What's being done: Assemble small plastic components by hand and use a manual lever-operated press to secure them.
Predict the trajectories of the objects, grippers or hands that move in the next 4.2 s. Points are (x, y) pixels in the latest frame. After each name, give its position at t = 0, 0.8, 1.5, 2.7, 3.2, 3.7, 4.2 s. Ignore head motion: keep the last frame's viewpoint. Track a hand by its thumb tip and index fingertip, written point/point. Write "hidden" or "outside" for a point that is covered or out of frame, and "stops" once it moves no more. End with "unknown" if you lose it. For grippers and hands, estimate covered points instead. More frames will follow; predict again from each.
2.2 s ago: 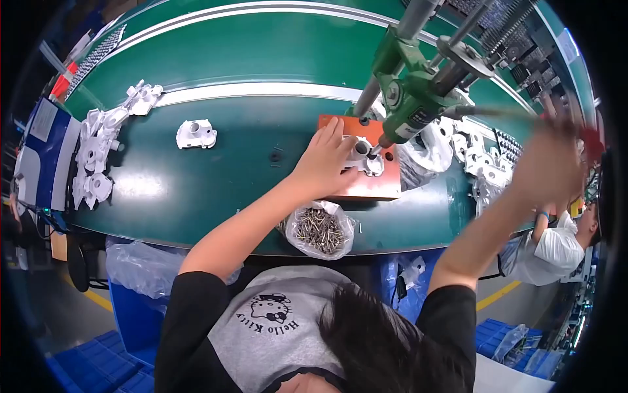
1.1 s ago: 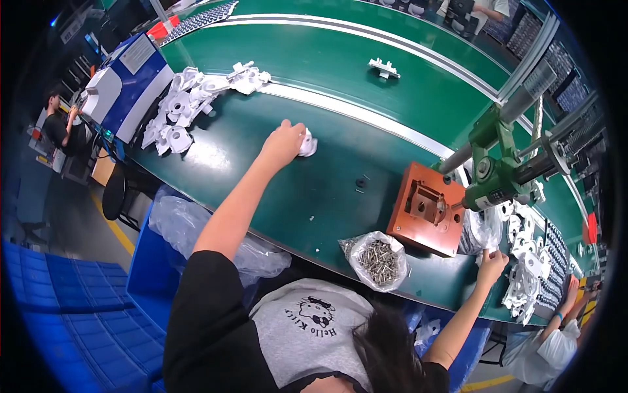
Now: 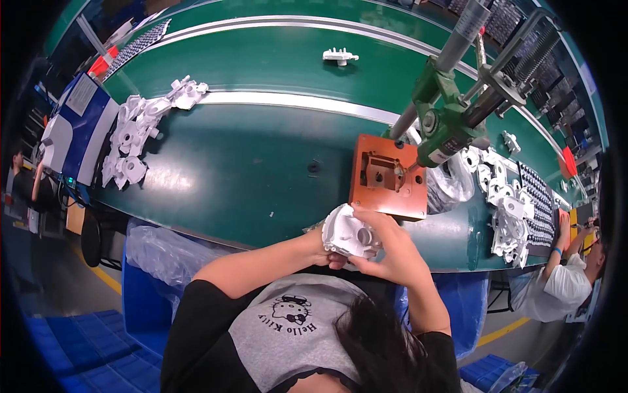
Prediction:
white plastic cover with socket: (349, 234) (392, 178) (393, 173) stops
white plastic gear housing: (343, 244) (397, 191) (398, 186) stops
small metal pin: hidden hidden hidden hidden (380, 220) (410, 174) (409, 173)
left hand: (363, 224)/(369, 239) (372, 199)/(388, 184) (376, 191)/(382, 183) stops
right hand: (356, 257)/(358, 212) (440, 173)/(440, 171) (438, 166)/(438, 158) (355, 246)/(349, 237) (391, 221)/(389, 216) (413, 176)/(412, 172) (414, 174)/(415, 168)

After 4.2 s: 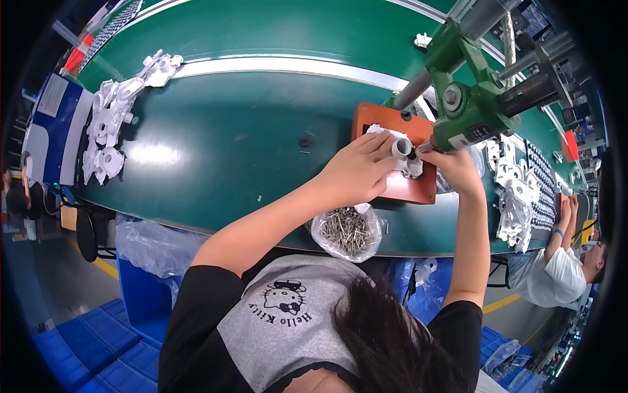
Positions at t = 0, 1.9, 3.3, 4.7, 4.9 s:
press lever with red knob: (509, 41) (530, 200) (532, 32) stops
white plastic cover with socket: (397, 150) (415, 151) (399, 43) stops
white plastic gear housing: (410, 168) (427, 169) (399, 46) stops
white plastic gear housing: hidden hidden (514, 225) (407, 178) (402, 191)
left hand: (383, 173)/(393, 161) (387, 177)/(397, 164) (162, 83)/(156, 86) (385, 200)/(383, 182) (387, 233)/(394, 191)
right hand: (424, 152)/(425, 144) (561, 253)/(567, 266) (501, 221)/(516, 228) (419, 226)/(443, 154) (391, 222)/(457, 167)

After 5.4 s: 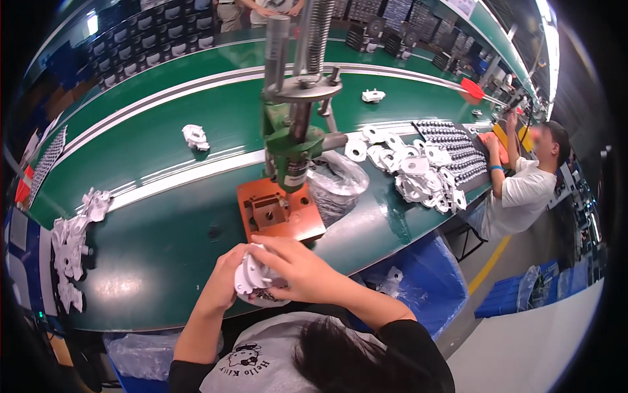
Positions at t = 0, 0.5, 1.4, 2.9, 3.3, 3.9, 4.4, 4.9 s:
white plastic cover with socket: (257, 272) (272, 235) (274, 209) stops
white plastic gear housing: (248, 278) (271, 242) (288, 216) stops
small metal pin: hidden hidden hidden hidden hidden (266, 268) (292, 199) (294, 199)
left hand: (237, 246)/(260, 254) (261, 256)/(257, 245) (277, 226)/(273, 219) (272, 226)/(270, 214) (272, 225)/(271, 215) (273, 225)/(271, 214) (272, 226)/(271, 215) (269, 228)/(268, 218)
right hand: (271, 286)/(249, 248) (276, 273)/(292, 212) (311, 159)/(313, 157) (278, 269)/(270, 264) (269, 279)/(264, 272) (273, 269)/(272, 265) (293, 199)/(296, 200) (314, 185)/(311, 186)

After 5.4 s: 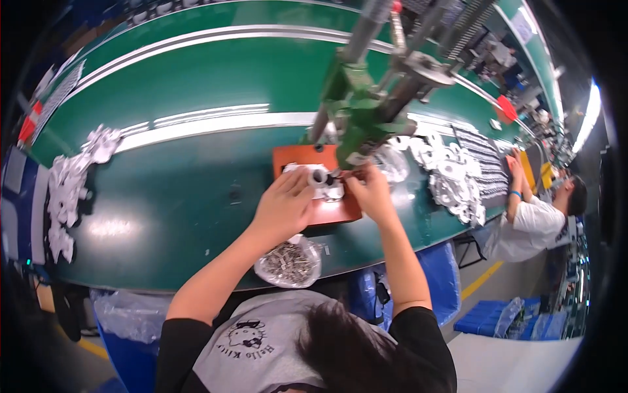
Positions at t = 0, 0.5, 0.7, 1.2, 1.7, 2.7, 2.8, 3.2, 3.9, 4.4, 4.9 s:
press lever with red knob: (398, 34) (398, 34) (398, 34) (399, 43) (399, 52) (499, 155) (461, 69) (397, 41) stops
white plastic cover with socket: (316, 180) (304, 179) (316, 176) (349, 169) (334, 165) (346, 196) (347, 196) (252, 105) (292, 91) stops
white plastic gear housing: (331, 192) (318, 192) (328, 191) (356, 181) (347, 177) (354, 207) (355, 208) (254, 111) (293, 94) stops
white plastic cover with socket: hidden hidden hidden hidden hidden hidden hidden hidden (105, 150) (229, 195) (265, 235)
white plastic gear housing: hidden hidden hidden hidden hidden hidden hidden hidden hidden (309, 218) (283, 244)
left hand: (307, 198)/(306, 191) (306, 198)/(305, 192) (312, 200)/(312, 191) (305, 205)/(306, 194) (311, 220)/(305, 194) (310, 195)/(302, 165) (316, 189)/(315, 160) (250, 118)/(236, 107) (119, 148)/(113, 136) (230, 228)/(235, 191) (269, 257)/(267, 242)
right hand: (348, 175)/(343, 171) (338, 176)/(339, 170) (342, 178)/(342, 173) (334, 200)/(329, 181) (439, 56)/(426, 46) (532, 177)/(522, 146) (505, 57)/(475, 24) (397, 125)/(400, 118) (402, 140)/(414, 128) (309, 245)/(329, 198) (278, 262)/(275, 209)

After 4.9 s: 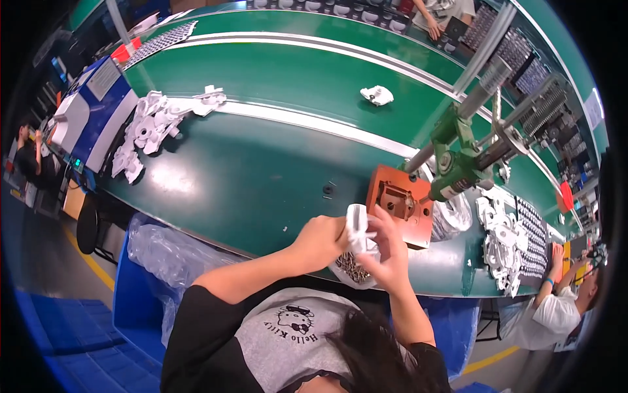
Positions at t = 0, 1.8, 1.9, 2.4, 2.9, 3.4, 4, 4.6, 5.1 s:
white plastic cover with socket: (355, 228) (400, 200) (408, 205) (399, 201) stops
white plastic gear housing: (367, 241) (410, 214) (417, 219) (409, 214) (407, 214) (405, 214) (399, 210) (399, 210) (410, 215)
white plastic cover with socket: (210, 99) (210, 99) (210, 99) (210, 99) (210, 99) (210, 99) (255, 99) (226, 130) (233, 136)
left hand: (347, 249)/(350, 236) (391, 220)/(395, 212) (389, 218)/(392, 210) (389, 221)/(390, 212) (390, 222)/(393, 212) (391, 222)/(394, 213) (278, 108)/(274, 90) (237, 142)/(226, 129) (384, 231)/(396, 216)
right hand: (361, 251)/(374, 209) (428, 165)/(438, 156) (432, 179)/(440, 170) (425, 203)/(426, 199) (414, 211)/(417, 208) (415, 210)/(419, 204) (415, 210)/(421, 207) (412, 214)/(416, 207) (360, 254)/(362, 242)

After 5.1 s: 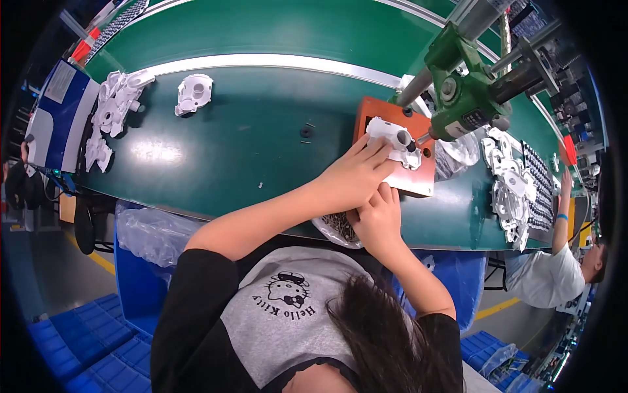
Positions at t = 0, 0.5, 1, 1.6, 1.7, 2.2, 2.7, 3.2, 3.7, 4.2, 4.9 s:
press lever with red knob: (505, 39) (505, 39) (505, 39) (505, 39) (505, 39) (504, 40) (498, 202) (505, 59) (506, 30) stops
white plastic cover with socket: (394, 140) (393, 140) (394, 140) (393, 140) (393, 139) (394, 140) (404, 144) (414, 150) (330, 30) stops
white plastic gear housing: (408, 158) (407, 159) (409, 159) (409, 159) (409, 158) (408, 157) (414, 161) (416, 161) (331, 35) stops
white plastic cover with socket: (194, 93) (194, 93) (194, 93) (194, 93) (194, 93) (194, 93) (194, 93) (194, 93) (194, 93) (203, 79) (175, 97)
white plastic gear housing: hidden hidden hidden hidden hidden hidden hidden hidden (506, 205) (510, 204) (417, 194)
small metal pin: hidden (377, 193) (418, 144) (416, 144) (416, 144) hidden hidden hidden hidden hidden hidden
left hand: (378, 179)/(392, 160) (376, 171)/(387, 154) (381, 175)/(386, 159) (380, 176)/(387, 159) (381, 176)/(386, 159) (382, 172)/(387, 157) (386, 173)/(392, 161) (389, 150)/(398, 126) (292, 61)/(276, 41) (204, 80)/(200, 71) (388, 220)/(387, 185)
right hand: (353, 206)/(353, 193) (386, 195)/(385, 191) (421, 146)/(420, 145) (417, 146)/(418, 142) (415, 150)/(418, 138) outside (479, 294)/(469, 296) (519, 58)/(520, 49) (500, 207)/(513, 206) (516, 202)/(517, 204) (426, 178)/(419, 154)

